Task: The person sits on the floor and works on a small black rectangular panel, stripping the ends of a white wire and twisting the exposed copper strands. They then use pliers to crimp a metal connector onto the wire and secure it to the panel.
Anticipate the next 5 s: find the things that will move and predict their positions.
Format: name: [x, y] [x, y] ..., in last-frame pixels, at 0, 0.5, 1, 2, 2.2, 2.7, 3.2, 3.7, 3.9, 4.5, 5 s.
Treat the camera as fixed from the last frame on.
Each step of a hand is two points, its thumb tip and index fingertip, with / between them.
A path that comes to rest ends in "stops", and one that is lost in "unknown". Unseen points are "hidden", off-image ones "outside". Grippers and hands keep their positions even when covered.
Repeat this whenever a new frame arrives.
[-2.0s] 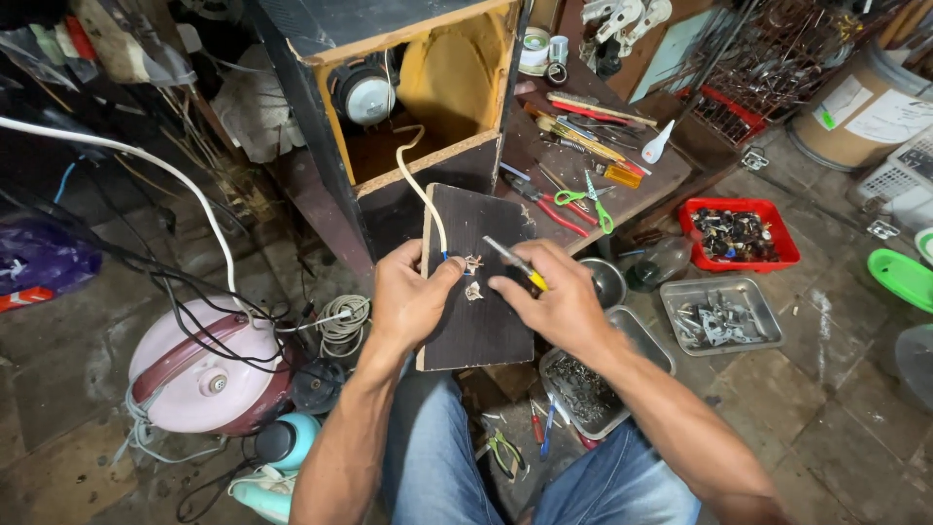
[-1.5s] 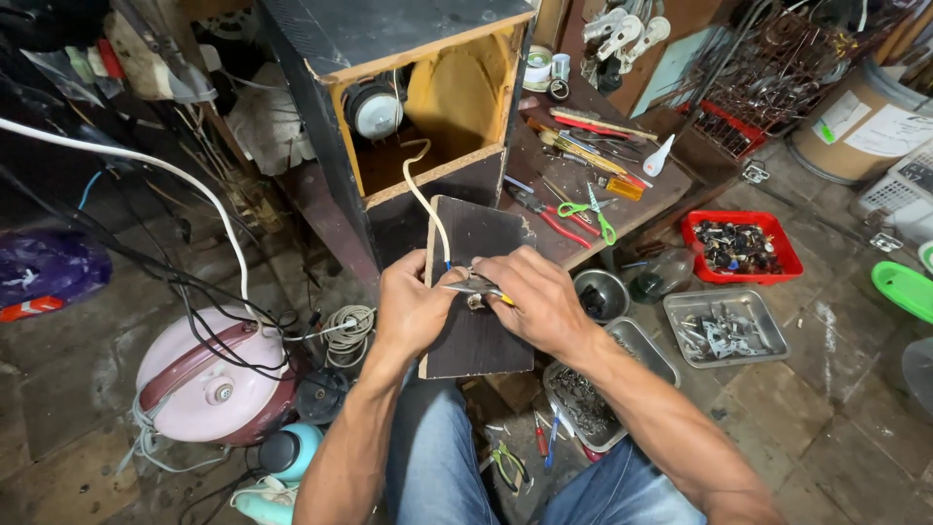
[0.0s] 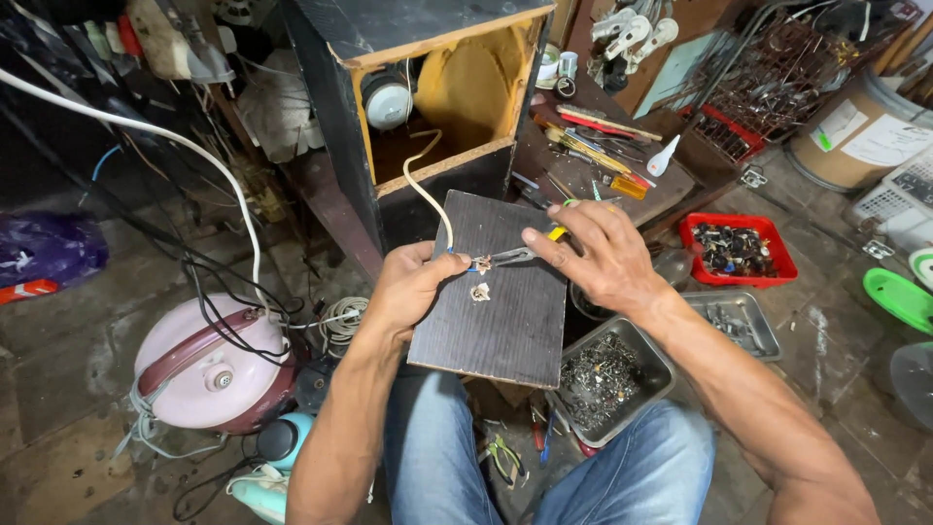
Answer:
black rectangular wooden panel: [490, 289] [493, 291] [494, 291] [497, 295] [497, 280] [487, 259] [490, 285] [496, 298] [498, 294] [493, 279] [497, 285]
yellow-handled needle-nose pliers: [539, 245] [540, 247] [551, 238] [544, 250] [542, 252] [521, 268] [546, 242] [545, 263] [514, 271] [523, 240] [509, 269]
right hand: [557, 239]/[528, 234] [553, 235]/[524, 239] [565, 234]/[532, 223] [551, 236]/[528, 234] [546, 243]/[533, 236] [519, 282]/[521, 285] [556, 245]/[530, 225] [528, 260]/[510, 237] [509, 271]/[493, 245] [504, 256]/[507, 234] [511, 271]/[505, 254]

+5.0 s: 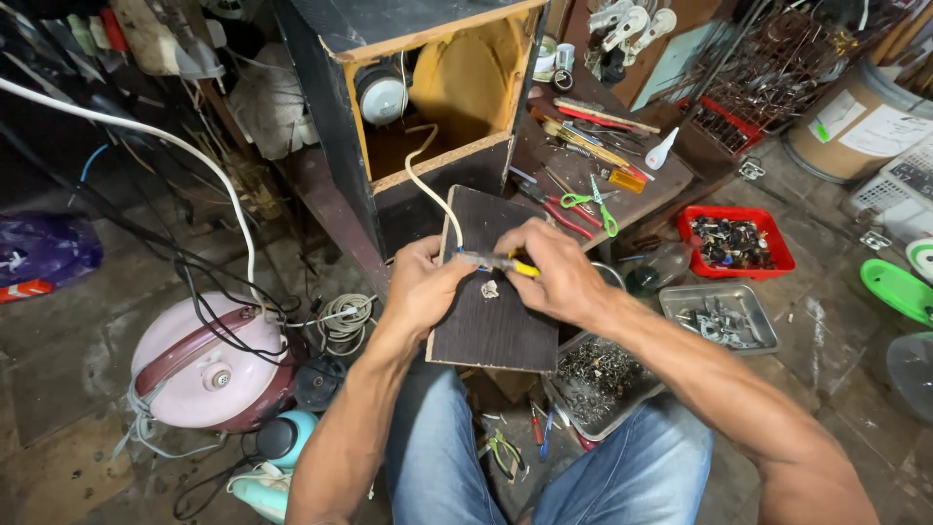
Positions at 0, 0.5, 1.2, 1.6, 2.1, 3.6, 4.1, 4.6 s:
black rectangular wooden panel: [494, 280] [491, 284] [493, 281] [493, 300] [494, 311] [496, 264] [499, 277] [506, 271]
yellow-handled needle-nose pliers: [506, 264] [528, 253] [520, 233] [553, 237] [528, 228] [530, 256] [534, 223] [553, 221]
white speaker wire with blue end: [427, 188] [424, 188] [431, 184] [436, 184] [442, 186] [425, 176] [430, 175] [442, 168]
left hand: [475, 256]/[470, 255] [473, 256]/[470, 257] [478, 256]/[473, 252] [476, 261]/[475, 264] [482, 265]/[477, 268] [471, 240]/[464, 245] [476, 242]/[471, 248] [492, 244]/[480, 245]
right hand: [508, 266]/[501, 249] [514, 253]/[506, 246] [505, 254]/[506, 241] [565, 238]/[540, 224] [543, 228]/[510, 216] [535, 270]/[540, 265] [552, 221]/[520, 202] [568, 219]/[533, 196]

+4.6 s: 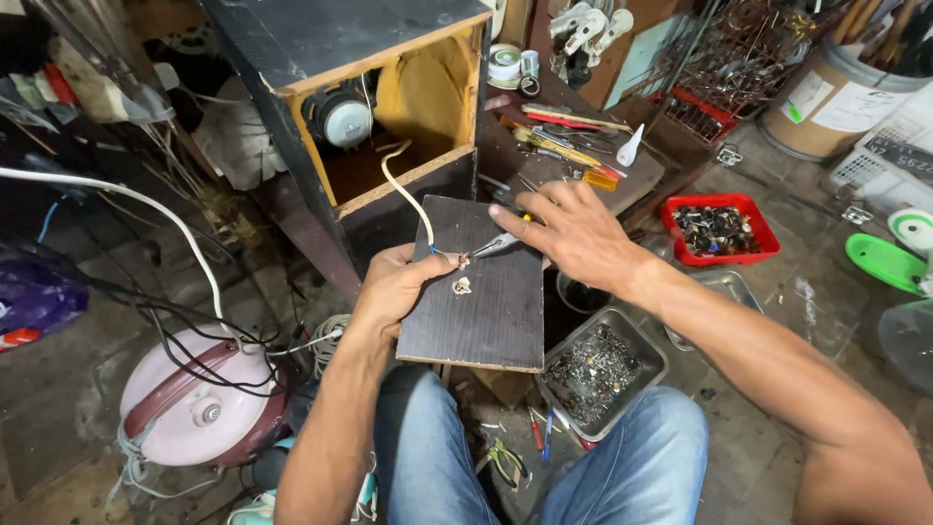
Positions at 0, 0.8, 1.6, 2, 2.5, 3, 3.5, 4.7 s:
black rectangular wooden panel: [475, 284] [478, 272] [471, 243] [466, 240] [490, 268] [487, 264] [492, 272] [476, 301]
yellow-handled needle-nose pliers: [516, 232] [516, 249] [500, 254] [507, 259] [489, 254] [494, 228] [500, 256] [510, 230]
white speaker wire with blue end: [402, 190] [411, 185] [419, 176] [418, 175] [436, 178] [437, 174] [436, 180] [438, 182]
left hand: [458, 260]/[448, 261] [459, 242]/[448, 250] [456, 226]/[447, 241] [455, 224]/[446, 240] [466, 239]/[462, 247] [467, 243]/[458, 253] [461, 244]/[456, 251] [462, 254]/[459, 264]
right hand: [530, 229]/[494, 208] [530, 248]/[515, 231] [477, 264]/[503, 285] [507, 285]/[505, 286] [485, 246]/[474, 239] [485, 251]/[482, 235] [496, 245]/[480, 237] [530, 219]/[494, 208]

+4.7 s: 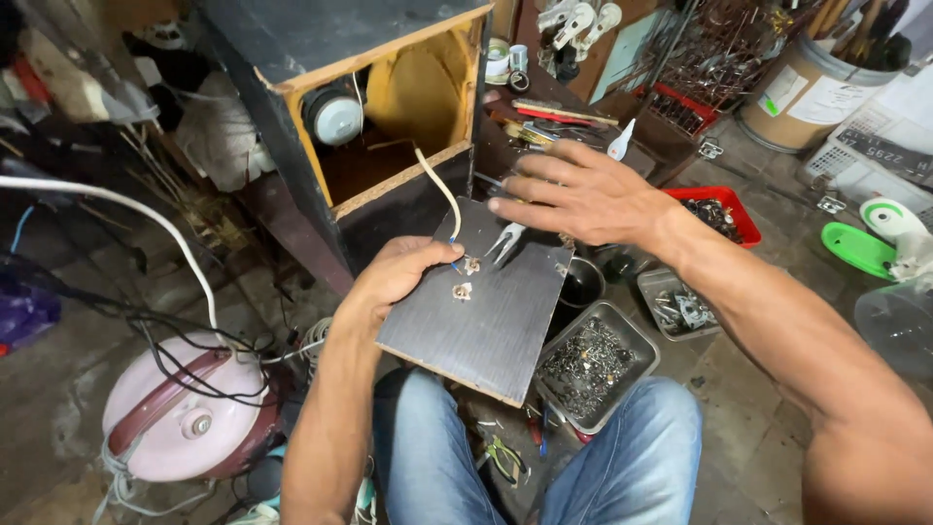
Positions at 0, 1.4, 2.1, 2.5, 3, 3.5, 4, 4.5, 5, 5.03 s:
black rectangular wooden panel: [480, 300] [508, 278] [498, 248] [500, 246] [505, 244] [494, 240] [494, 241] [496, 265] [504, 267] [503, 267]
yellow-handled needle-nose pliers: [516, 227] [555, 237] [539, 248] [539, 250] [540, 254] [531, 253] [538, 255] [532, 237] [522, 222] [524, 224]
white speaker wire with blue end: [437, 179] [464, 176] [446, 166] [452, 165] [459, 163] [450, 166] [446, 165] [451, 166] [461, 169] [462, 169]
left hand: [464, 253]/[461, 263] [487, 240]/[479, 248] [480, 219]/[470, 226] [490, 219]/[478, 229] [496, 219]/[484, 228] [486, 219]/[474, 226] [484, 219]/[470, 230] [479, 232]/[471, 236] [492, 238]/[480, 248] [492, 239]/[481, 248]
right hand: [537, 216]/[498, 205] [545, 252]/[560, 227] [545, 264]/[548, 265] [545, 258]/[546, 253] [534, 272]/[545, 283] [527, 266]/[535, 262] [536, 268]/[538, 289] [527, 238]/[523, 230] [505, 245]/[512, 230] [506, 247]/[513, 232]

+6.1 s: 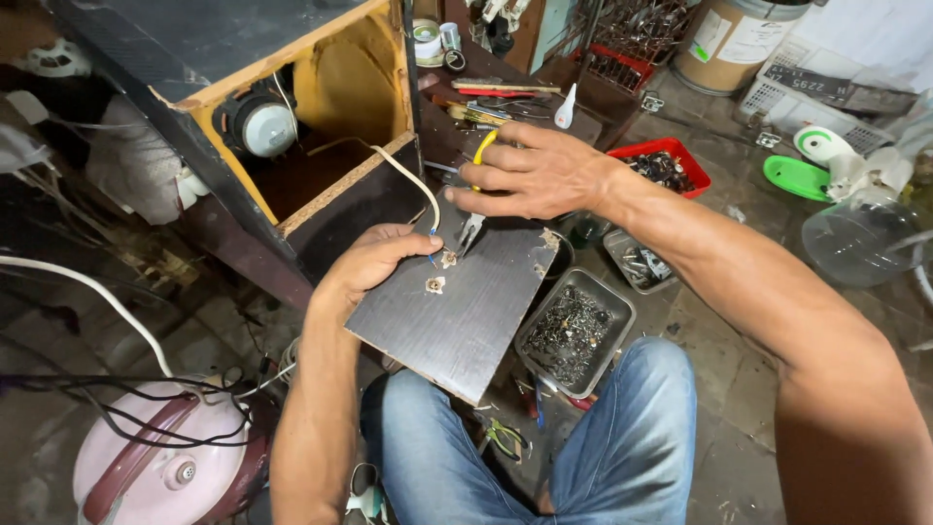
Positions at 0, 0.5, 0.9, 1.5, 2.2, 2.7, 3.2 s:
black rectangular wooden panel: [455, 296] [447, 296] [447, 297] [449, 302] [459, 281] [435, 294] [421, 294]
yellow-handled needle-nose pliers: [478, 209] [461, 210] [460, 211] [462, 216] [494, 230] [512, 208] [490, 216]
white speaker wire with blue end: [405, 171] [397, 172] [397, 173] [400, 175] [413, 179] [401, 189] [395, 189]
left hand: [442, 247]/[439, 253] [433, 248]/[431, 254] [433, 250]/[430, 256] [435, 253]/[437, 258] [449, 247]/[441, 250] [426, 260]/[419, 263] [413, 260]/[402, 266]
right hand: [490, 205]/[455, 196] [464, 193]/[440, 196] [463, 190]/[441, 195] [451, 207]/[456, 199] [501, 215]/[504, 220] [515, 223]/[508, 195] [483, 217]/[500, 204]

